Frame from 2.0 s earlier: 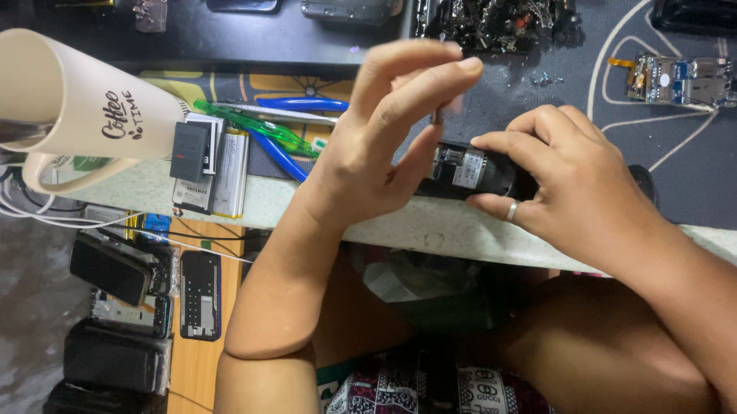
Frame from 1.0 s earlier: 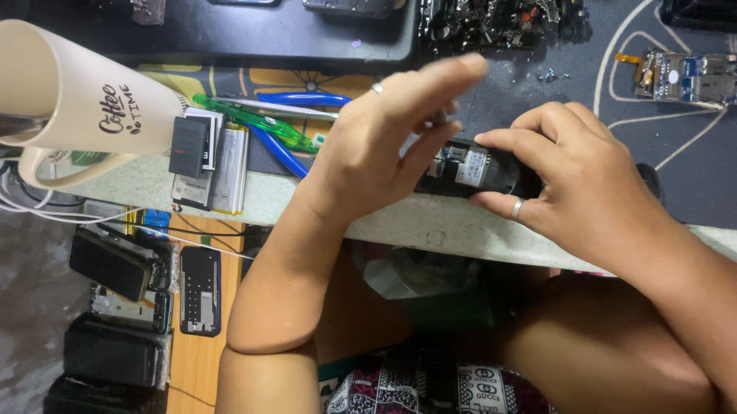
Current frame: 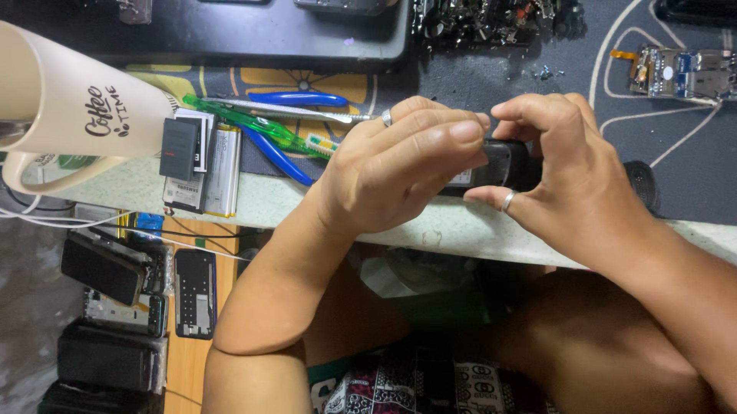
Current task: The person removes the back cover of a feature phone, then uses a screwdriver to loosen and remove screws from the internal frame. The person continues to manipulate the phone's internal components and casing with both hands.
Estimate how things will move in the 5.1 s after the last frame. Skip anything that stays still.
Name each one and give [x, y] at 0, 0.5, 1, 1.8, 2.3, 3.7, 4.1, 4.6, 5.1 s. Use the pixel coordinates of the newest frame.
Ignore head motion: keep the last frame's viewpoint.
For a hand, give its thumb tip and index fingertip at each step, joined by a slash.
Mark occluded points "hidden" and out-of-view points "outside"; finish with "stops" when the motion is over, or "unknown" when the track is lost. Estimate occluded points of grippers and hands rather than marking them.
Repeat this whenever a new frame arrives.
black feature phone: [486, 166] [489, 168] [485, 154] [481, 155] [465, 153] [479, 155] stops
red-capped metal screwdriver: hidden hidden hidden hidden [490, 61] [507, 109] [503, 102] [500, 108] [498, 114]
left hand: [480, 156]/[482, 118] [493, 149]/[503, 110] [509, 146]/[581, 67] [502, 126]/[552, 66] [485, 95]/[509, 4] [497, 170]/[552, 73] [498, 133]/[546, 63] [503, 134]/[555, 70] [492, 142]/[536, 67]
right hand: [474, 197]/[508, 108] [469, 196]/[515, 109] [476, 184]/[539, 81] [467, 184]/[543, 51] [466, 191]/[530, 59] [465, 183]/[535, 56] [468, 181]/[542, 61] [469, 183]/[536, 54] [469, 182]/[544, 51]

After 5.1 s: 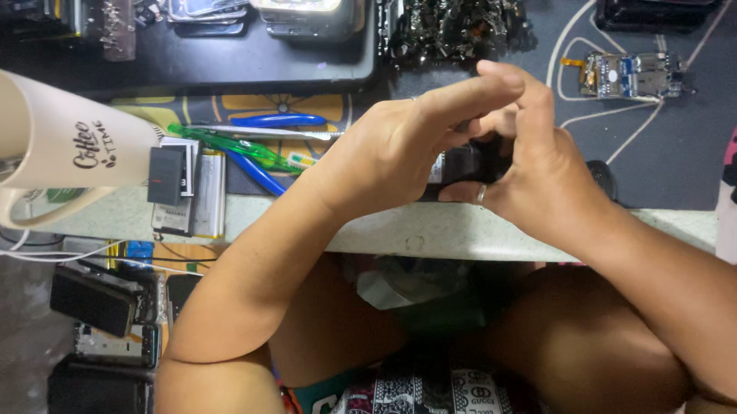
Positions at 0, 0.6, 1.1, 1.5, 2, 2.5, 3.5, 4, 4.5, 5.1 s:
black feature phone: [453, 164] [457, 165] [457, 166] [473, 162] [470, 163] [468, 163] [438, 165] [438, 165] [438, 165] [451, 160]
red-capped metal screwdriver: [462, 127] [461, 123] [460, 119] [462, 120] [464, 121] [463, 123] [420, 71] [397, 78] [383, 68] [390, 79]
left hand: [462, 152]/[488, 84] [484, 147]/[501, 70] [469, 139]/[489, 73] [453, 131]/[489, 80] [457, 145]/[480, 78] [449, 140]/[473, 81] [431, 95]/[410, 29] [424, 77]/[390, 65] [413, 71]/[372, 39] [411, 98]/[380, 42]
right hand: [446, 191]/[497, 69] [450, 188]/[514, 64] [447, 189]/[511, 60] [452, 188]/[509, 84] [453, 191]/[517, 53] [455, 197]/[519, 59] [458, 139]/[458, 125] [468, 145]/[470, 137] [471, 117]/[487, 85] [458, 205]/[461, 153]

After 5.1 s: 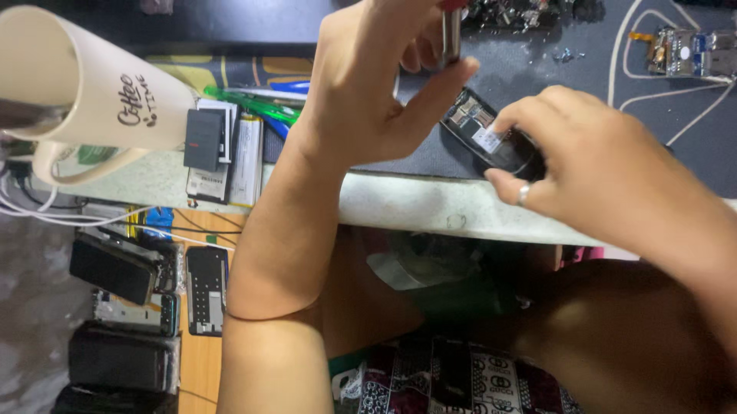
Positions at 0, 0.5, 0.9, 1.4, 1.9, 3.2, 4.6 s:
black feature phone: [491, 137] [514, 127] [512, 128] [508, 129] [499, 127] stops
red-capped metal screwdriver: [451, 32] [482, 87] [481, 85] [473, 104] [468, 106] hidden [477, 103]
left hand: [468, 58]/outside [484, 108]/[509, 39] [484, 104]/[504, 41] [481, 121]/[505, 61] [471, 119]/[489, 67] [475, 130]/[496, 105] [479, 119]/[495, 63]
right hand: [496, 183]/[504, 128] [525, 170]/[525, 118] [522, 172]/[525, 121] [518, 173]/[524, 125] [511, 168]/[517, 124] [514, 171]/[520, 129] [522, 179]/[517, 127]

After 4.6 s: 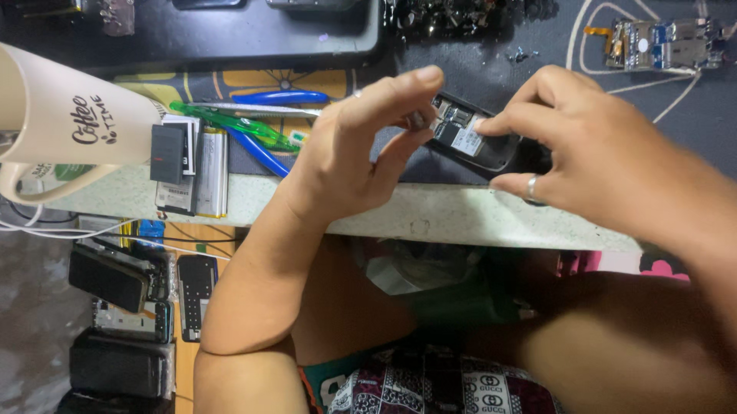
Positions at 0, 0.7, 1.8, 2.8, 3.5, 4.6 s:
red-capped metal screwdriver: [417, 118] hidden hidden [448, 149] hidden [441, 140]
left hand: [430, 131]/[418, 80] [454, 154]/[453, 111] [458, 154]/[473, 106] [454, 156]/[470, 109] [450, 153]/[472, 112] [446, 151]/[447, 104]
right hand: [493, 188]/[485, 134] [471, 178]/[468, 124] [471, 185]/[478, 128] [470, 186]/[477, 128] [472, 185]/[483, 129] [472, 179]/[470, 122]

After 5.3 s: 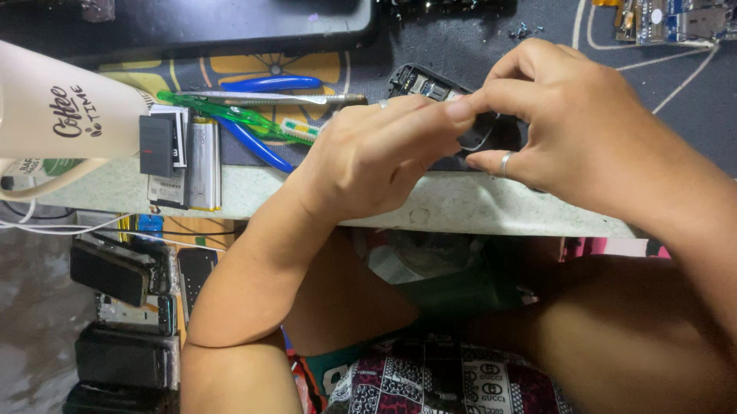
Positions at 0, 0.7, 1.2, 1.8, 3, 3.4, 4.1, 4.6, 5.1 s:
black feature phone: [443, 92] [463, 120] [465, 120] [449, 89] [476, 124] [474, 121] [479, 126] [469, 125] [451, 113]
red-capped metal screwdriver: [440, 124] [446, 125] [447, 125] hidden [446, 129] [447, 131] [448, 136] [444, 139] [384, 97]
left hand: [449, 140]/[463, 96] [448, 136]/[457, 93] [455, 137]/[466, 87] [454, 144]/[483, 104] [468, 146]/[475, 76] [465, 155]/[477, 92] [464, 150]/[469, 89] [460, 146]/[464, 91] [424, 109]/[366, 36]

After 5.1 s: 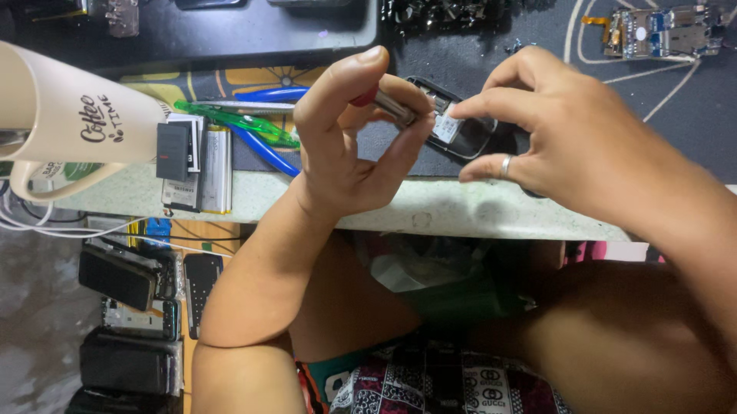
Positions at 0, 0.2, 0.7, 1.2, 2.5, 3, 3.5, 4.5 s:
black feature phone: [447, 122] [436, 115] [436, 115] [436, 115] [462, 120] [456, 118] [468, 101] [470, 109]
red-capped metal screwdriver: [389, 105] [375, 85] [392, 77] [343, 66] [417, 108] [419, 90] [390, 114] [295, 192]
left hand: [424, 117]/[377, 50] [410, 94]/[354, 32] [415, 94]/[376, 35] [386, 79]/[306, 14] [423, 113]/[408, 96] [415, 94]/[399, 87] [419, 88]/[398, 84] [348, 202]/[369, 104]
right hand: [468, 182]/[460, 116] [463, 163]/[452, 147] [466, 150]/[468, 146] unknown

